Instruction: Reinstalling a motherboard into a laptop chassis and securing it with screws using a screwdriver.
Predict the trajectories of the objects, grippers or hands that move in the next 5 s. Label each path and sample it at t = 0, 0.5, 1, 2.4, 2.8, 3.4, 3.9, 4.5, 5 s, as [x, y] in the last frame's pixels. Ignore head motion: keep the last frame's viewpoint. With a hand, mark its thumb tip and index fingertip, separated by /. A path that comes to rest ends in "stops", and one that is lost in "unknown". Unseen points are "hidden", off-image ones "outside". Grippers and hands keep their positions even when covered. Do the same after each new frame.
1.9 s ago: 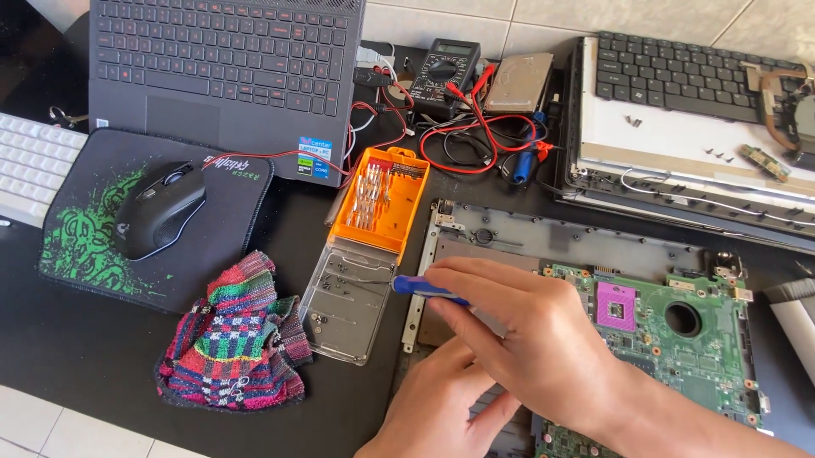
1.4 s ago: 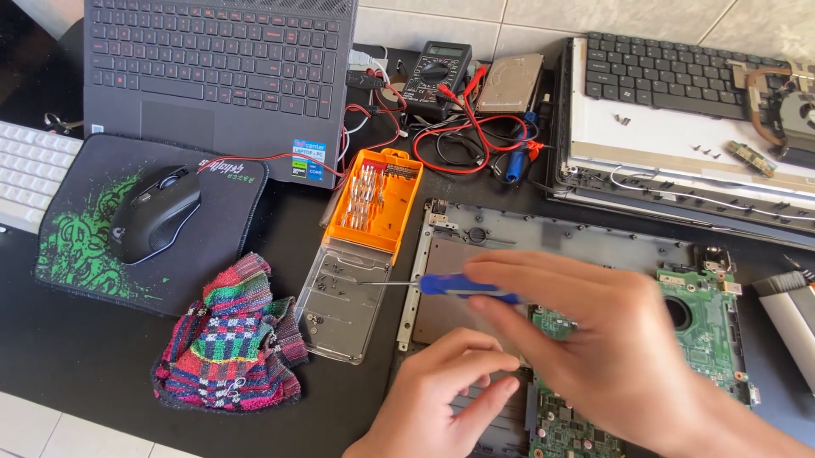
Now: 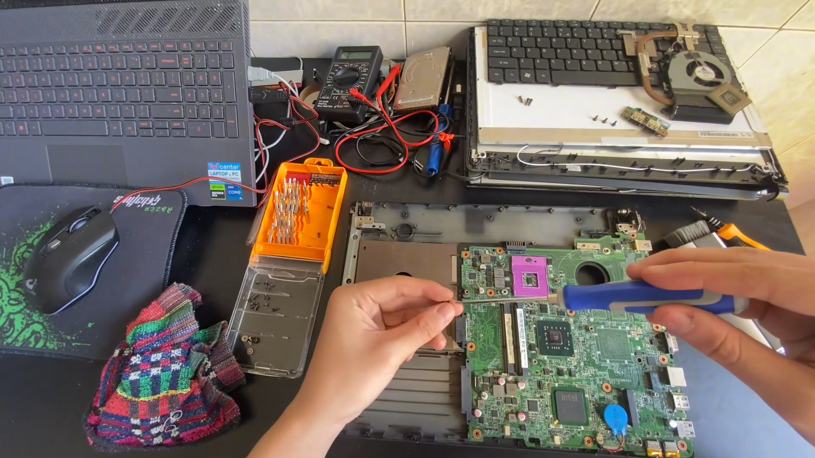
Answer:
blue and gray screwdriver: [596, 298] [592, 291] [591, 272] [543, 184] [541, 189] [543, 184] [539, 185] [538, 195] [536, 202]
small black screw: [456, 302] [450, 295] [464, 299] [515, 243] [515, 244] hidden hidden hidden hidden
left hand: [452, 314]/[457, 303] [446, 311]/[449, 298] [462, 311]/[462, 303] [515, 219]/[528, 215] [518, 222]/[529, 217] [525, 232]/[521, 228] [522, 232]/[525, 227] [511, 229]/[524, 233] [516, 234]/[527, 233]
right hand: [664, 315]/[642, 265] [664, 311]/[642, 268] [670, 256]/[639, 222] [550, 160]/[533, 114] [550, 165]/[531, 121] [517, 185]/[561, 161] [522, 192]/[534, 150] [568, 169]/[521, 148] [542, 179]/[528, 171]

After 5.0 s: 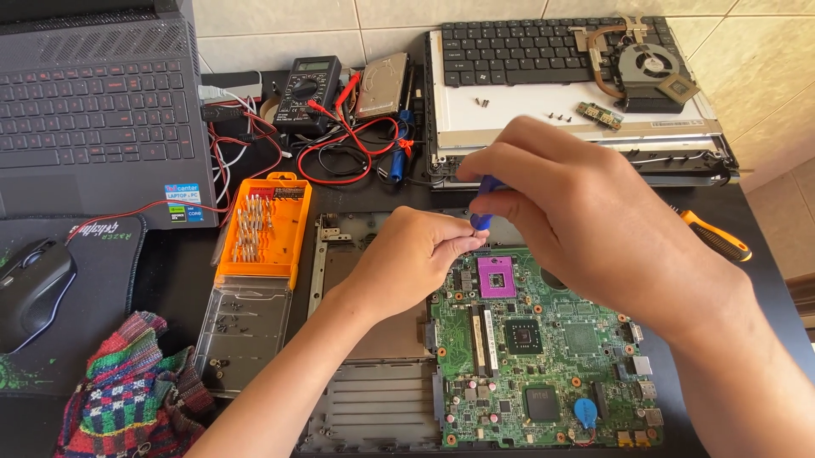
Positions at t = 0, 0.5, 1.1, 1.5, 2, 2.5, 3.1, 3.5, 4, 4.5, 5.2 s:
blue and gray screwdriver: [483, 211] [489, 208] [486, 216] [479, 216] [483, 207] [479, 211] [475, 216] [470, 223] [465, 224] [468, 220] [403, 224]
left hand: [478, 240]/[490, 237] [483, 246]/[486, 240] [483, 244]/[483, 238] [478, 247]/[460, 267] [477, 246]/[483, 241] [473, 246]/[446, 272] [435, 282]/[441, 274] [435, 283]/[441, 273] [421, 274]/[439, 266] [421, 275]/[440, 267] [410, 365]/[418, 345]
right hand: [486, 188]/[473, 181] [477, 207]/[486, 191] [458, 210]/[495, 186] [457, 222]/[483, 211] [461, 217]/[477, 187] [468, 221]/[485, 217] [484, 222]/[504, 224] [480, 231]/[487, 232] [477, 231]/[483, 228] [473, 237]/[478, 221] [404, 240]/[406, 215]

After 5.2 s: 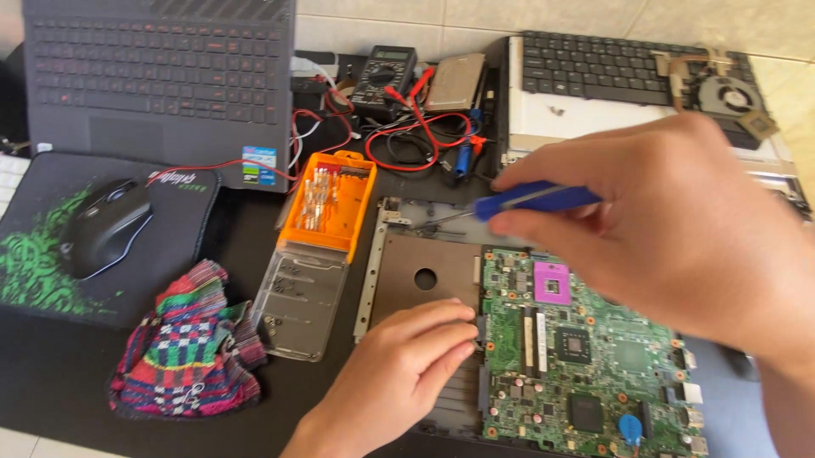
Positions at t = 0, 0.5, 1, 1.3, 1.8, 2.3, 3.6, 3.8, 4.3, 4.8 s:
blue and gray screwdriver: [503, 205] [353, 266] [348, 270] [352, 269] [499, 248] [564, 281] [583, 274] [580, 276] [586, 270] [587, 217]
small black screw: hidden hidden hidden [303, 286] [388, 261] [447, 286] [459, 280] [459, 282] [465, 289] hidden
left hand: [468, 347]/[476, 329] [459, 341]/[467, 336] [459, 345]/[463, 340] [458, 342]/[464, 334] [417, 308]/[419, 298] [453, 298]/[453, 283] [456, 291]/[462, 280] [456, 291]/[463, 283] [478, 314]/[478, 282] [539, 244]/[535, 238]
right hand: [504, 220]/[505, 197] [353, 284]/[357, 265] [348, 286]/[359, 275] [353, 287]/[359, 267] [510, 273]/[510, 232] [577, 307]/[571, 265] [598, 296]/[591, 259] [596, 300]/[591, 261] [602, 289]/[611, 259] [584, 230]/[597, 207]

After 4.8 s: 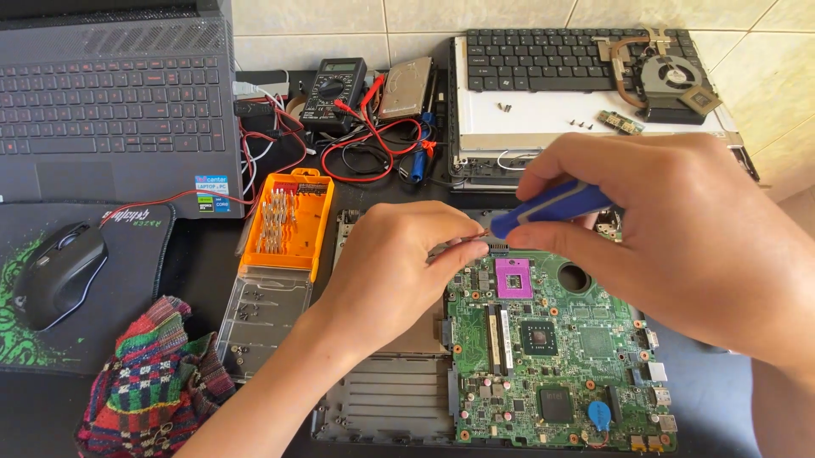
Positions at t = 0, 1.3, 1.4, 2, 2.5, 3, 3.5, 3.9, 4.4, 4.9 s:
blue and gray screwdriver: [522, 218] [464, 201] [464, 202] [463, 195] [468, 202] [472, 206] [462, 214] [471, 207] [468, 204] [456, 223]
left hand: [485, 247]/[481, 241] [466, 240]/[473, 233] [467, 240]/[474, 234] [469, 242]/[468, 239] [468, 246]/[468, 240] [466, 243]/[451, 263] [466, 234]/[434, 271] [464, 244]/[451, 266] [462, 242]/[417, 267] [461, 241]/[413, 265]
right hand: [520, 231]/[530, 206] [467, 182]/[441, 156] [463, 182]/[446, 157] [431, 208]/[483, 172] [445, 209]/[467, 174] [446, 222]/[465, 178] [443, 242]/[417, 174] [448, 224]/[457, 183] [447, 223]/[457, 193] [476, 230]/[428, 217]

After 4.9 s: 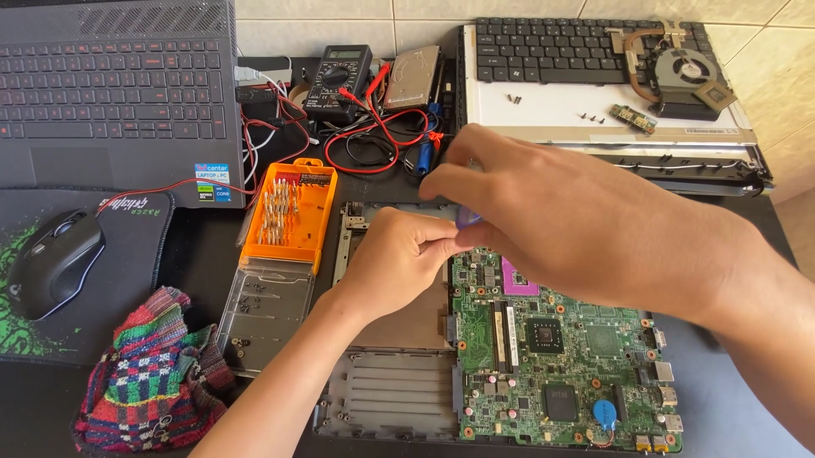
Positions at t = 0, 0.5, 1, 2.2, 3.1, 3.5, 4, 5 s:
left hand: [470, 236]/[421, 260] [467, 236]/[431, 265] [470, 243]/[474, 251] [444, 245]/[425, 264] [459, 242]/[481, 249] [458, 242]/[479, 251] [450, 282]/[457, 248] [443, 291]/[442, 282]
right hand: [488, 225]/[438, 211] [494, 216]/[467, 230] [544, 221]/[476, 233] [438, 246]/[463, 222] [542, 226]/[473, 234] [518, 233]/[458, 231] [544, 230]/[481, 241] [476, 240]/[515, 247]

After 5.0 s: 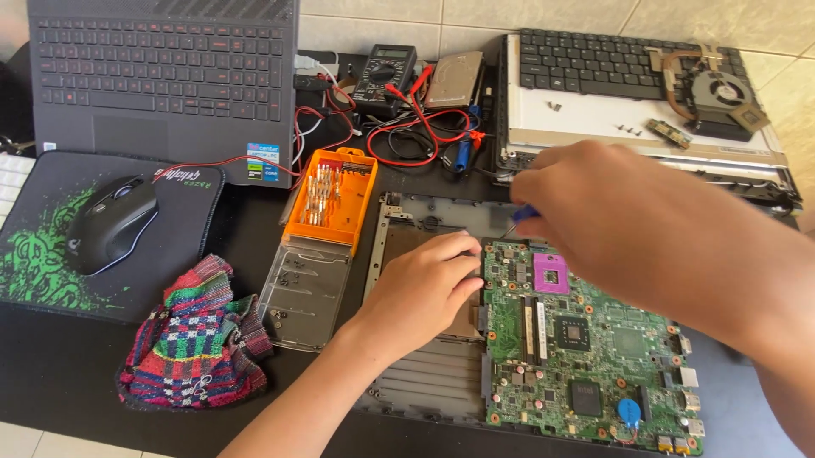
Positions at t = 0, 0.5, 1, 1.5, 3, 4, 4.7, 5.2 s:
blue and gray screwdriver: [523, 215] [335, 259] [323, 255] [495, 227] [605, 253] [613, 238] [567, 224] [561, 227]
small black screw: hidden hidden hidden [393, 242] [500, 271] hidden hidden hidden
left hand: [477, 281]/[475, 273] [463, 254]/[481, 235] [453, 263]/[474, 256] [490, 271]/[496, 264] [493, 280]/[498, 275] [560, 271]/[562, 263] [533, 268]/[535, 268] [531, 268]/[531, 274]
right hand: [521, 229]/[558, 238] [344, 278]/[368, 270] [339, 275]/[345, 260] [507, 246]/[490, 216] [617, 262]/[601, 233] [596, 259]/[606, 204] [574, 227]/[548, 163] [570, 228]/[543, 174]

